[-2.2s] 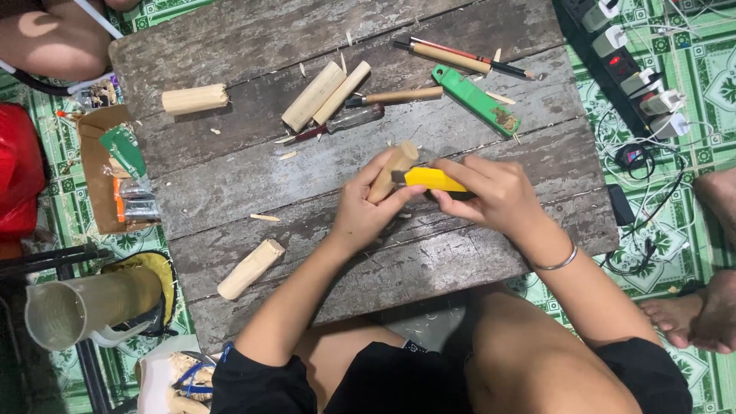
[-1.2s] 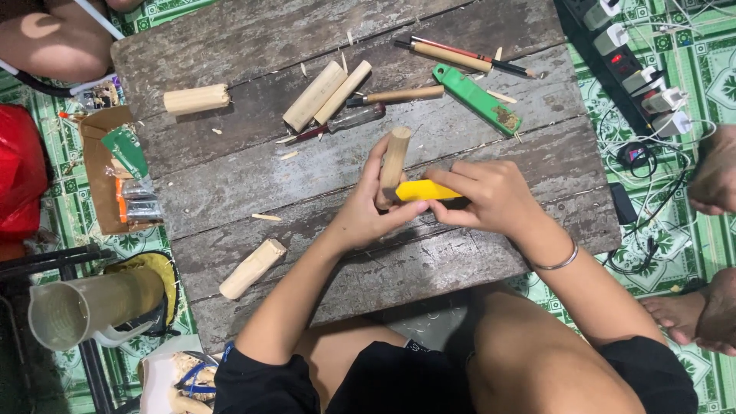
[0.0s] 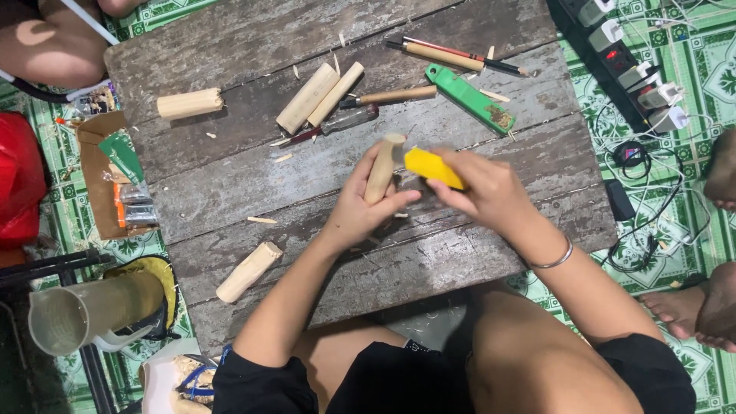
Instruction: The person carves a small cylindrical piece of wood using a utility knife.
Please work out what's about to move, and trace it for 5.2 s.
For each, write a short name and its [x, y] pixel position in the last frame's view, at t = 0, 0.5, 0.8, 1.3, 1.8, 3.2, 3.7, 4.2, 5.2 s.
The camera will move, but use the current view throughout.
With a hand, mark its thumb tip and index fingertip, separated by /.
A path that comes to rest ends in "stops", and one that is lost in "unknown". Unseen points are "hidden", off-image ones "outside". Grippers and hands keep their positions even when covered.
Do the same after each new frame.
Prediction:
yellow utility knife: [435, 168] [425, 186] [428, 186] [430, 184] [428, 183] [443, 160] [426, 188] [431, 182] [429, 182]
left hand: [411, 195]/[390, 135] [366, 161]/[393, 131] [418, 198]/[395, 129] [416, 195]/[383, 128] [413, 192]/[384, 125] [418, 191]/[386, 124] [418, 205]/[398, 141] [413, 200]/[384, 131] [365, 157]/[380, 133]
right hand: [430, 182]/[433, 157] [425, 197]/[430, 174] [429, 197]/[432, 174] [431, 195]/[434, 171] [429, 195]/[433, 170] [442, 175]/[446, 150] [430, 198]/[430, 175] [430, 194]/[433, 170] [429, 194]/[429, 168]

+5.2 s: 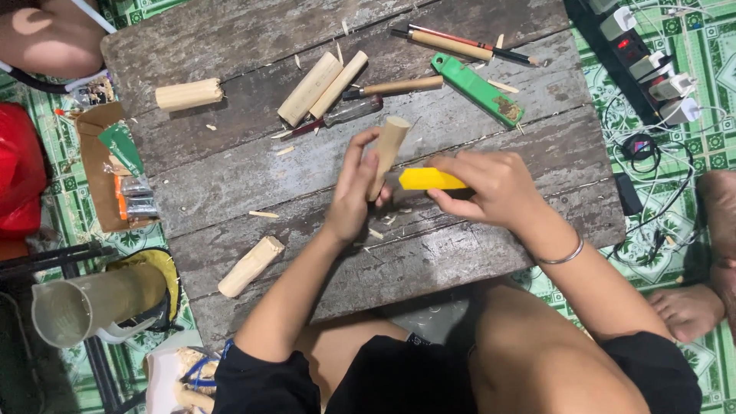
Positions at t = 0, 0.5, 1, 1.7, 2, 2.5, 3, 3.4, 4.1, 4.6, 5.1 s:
small carved wooden cylinder: [385, 155] [390, 166] [391, 166] [392, 165] [387, 162] [392, 165] stops
yellow utility knife: [432, 178] [428, 184] [427, 185] [428, 181] [429, 180] [428, 184] [430, 174] [429, 188] [427, 187] [426, 195] [426, 187]
left hand: [368, 152]/[383, 127] [417, 194]/[390, 125] [418, 198]/[394, 132] [416, 194]/[391, 131] [415, 191]/[382, 125] [417, 196]/[396, 131] [416, 185]/[387, 129] [417, 201]/[392, 139] [419, 200]/[400, 130] [419, 204]/[404, 127] [416, 199]/[397, 131]
right hand: [432, 190]/[432, 163] [433, 194]/[431, 169] [432, 191]/[430, 168] [434, 189]/[431, 167] [431, 188]/[427, 164] [432, 191]/[429, 166] [432, 187]/[428, 156] [431, 198]/[428, 171] [432, 195]/[427, 171] [430, 206]/[429, 181] [433, 195]/[427, 169]

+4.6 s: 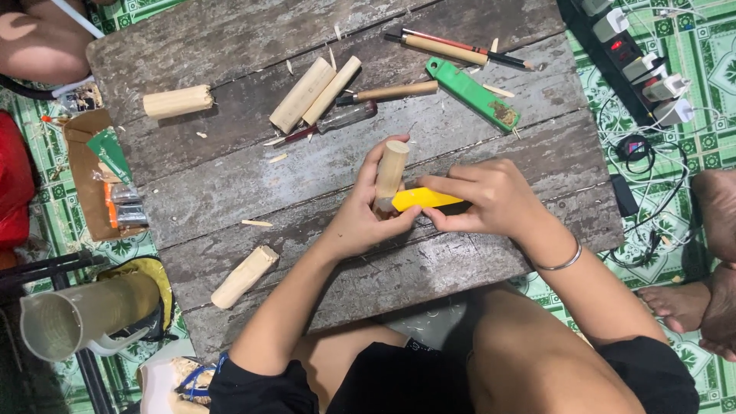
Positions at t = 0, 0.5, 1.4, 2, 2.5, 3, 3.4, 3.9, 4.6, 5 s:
yellow utility knife: [424, 198] [424, 190] [428, 183] [426, 179] [427, 179] [427, 177] [427, 183] [427, 184] [427, 182] [440, 164]
left hand: [417, 208]/[400, 129] [414, 202]/[394, 133] [412, 191]/[393, 135] [409, 188]/[385, 141] [415, 190]/[391, 142] [413, 186]/[391, 138] [417, 191]/[390, 130] [419, 191]/[392, 121] [411, 194]/[392, 142] [393, 175]/[390, 150]
right hand: [428, 209]/[427, 184] [432, 198]/[425, 172] [432, 192]/[428, 168] [429, 188]/[425, 162] [429, 189]/[428, 163] [430, 187]/[430, 161] [429, 193]/[433, 169] [427, 197]/[432, 171] [428, 193]/[430, 168] [438, 178]/[447, 153]

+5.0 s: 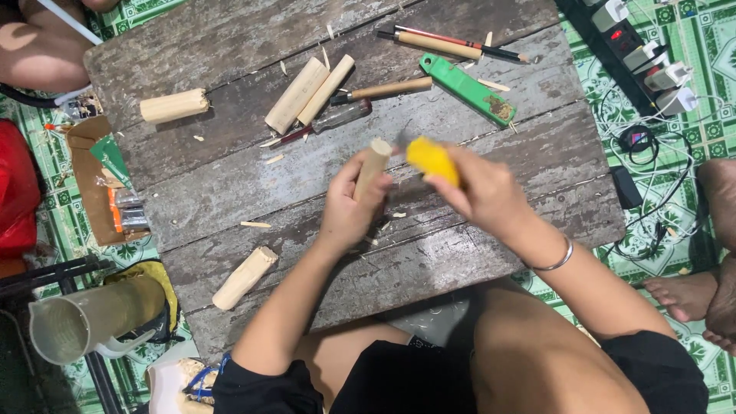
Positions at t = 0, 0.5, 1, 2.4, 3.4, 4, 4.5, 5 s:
small carved wooden cylinder: [371, 170] [383, 176] [379, 175] [381, 177] [377, 178] [377, 177] [379, 168] [356, 142]
yellow utility knife: [434, 162] [429, 176] [424, 178] [426, 173] [424, 178] [423, 176] [444, 153] [445, 151]
left hand: [387, 175]/[384, 150] [369, 173]/[388, 128] [411, 188]/[391, 135] [371, 168]/[399, 140] [409, 191]/[398, 146] [410, 189]/[395, 146] [376, 162]/[370, 137] [342, 147]/[338, 148]
right hand: [432, 176]/[440, 152] [426, 191]/[430, 164] [426, 190]/[426, 165] [426, 186]/[428, 158] [426, 190]/[424, 164] [424, 187]/[422, 159] [441, 166]/[449, 141] [441, 166]/[448, 139]

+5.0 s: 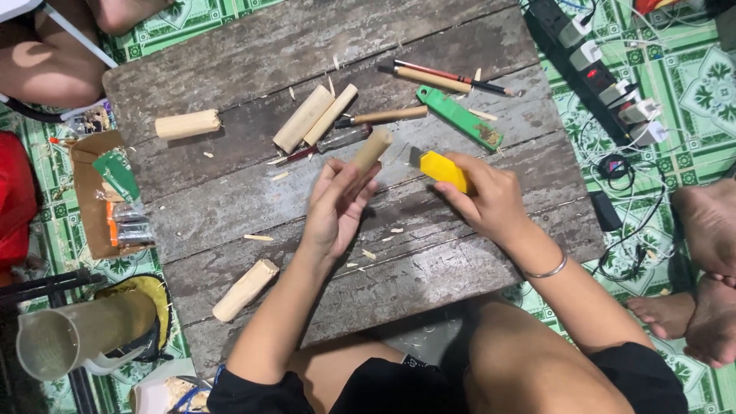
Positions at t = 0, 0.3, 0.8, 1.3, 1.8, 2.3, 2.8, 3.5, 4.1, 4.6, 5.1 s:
small carved wooden cylinder: [363, 161] [395, 182] [386, 188] stops
yellow utility knife: [444, 170] [435, 179] [427, 194] [428, 195] [429, 193] [427, 191] [426, 198] [430, 194] stops
left hand: [351, 165]/[346, 167] [385, 187]/[383, 145] [413, 208]/[398, 151] [413, 209]/[402, 171] [417, 206]/[403, 168] [412, 201]/[391, 164] [418, 206]/[400, 157] [412, 206]/[395, 159] [415, 203]/[400, 162] stops
right hand: [440, 184]/[447, 159] [437, 192]/[442, 169] [429, 203]/[430, 181] [430, 204]/[428, 180] [430, 203]/[427, 179] [426, 201]/[424, 176] [423, 206]/[426, 183] [428, 204]/[428, 181] [425, 202]/[426, 179] stops

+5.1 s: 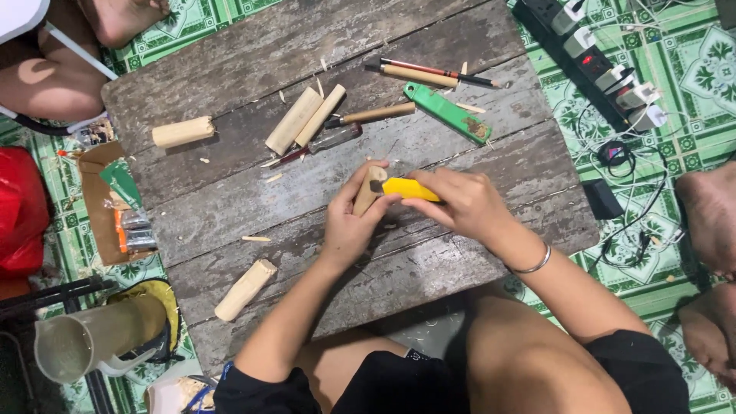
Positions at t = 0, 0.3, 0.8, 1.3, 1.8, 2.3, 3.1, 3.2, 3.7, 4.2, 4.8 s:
left hand: [400, 199]/[383, 160] [397, 198]/[380, 149] [403, 198]/[378, 145] [403, 198]/[381, 152] [400, 197]/[380, 157] [400, 198]/[377, 159] [400, 197]/[382, 169] [397, 197]/[382, 171] [404, 201]/[386, 167] [404, 202]/[373, 134] [409, 215]/[379, 143]

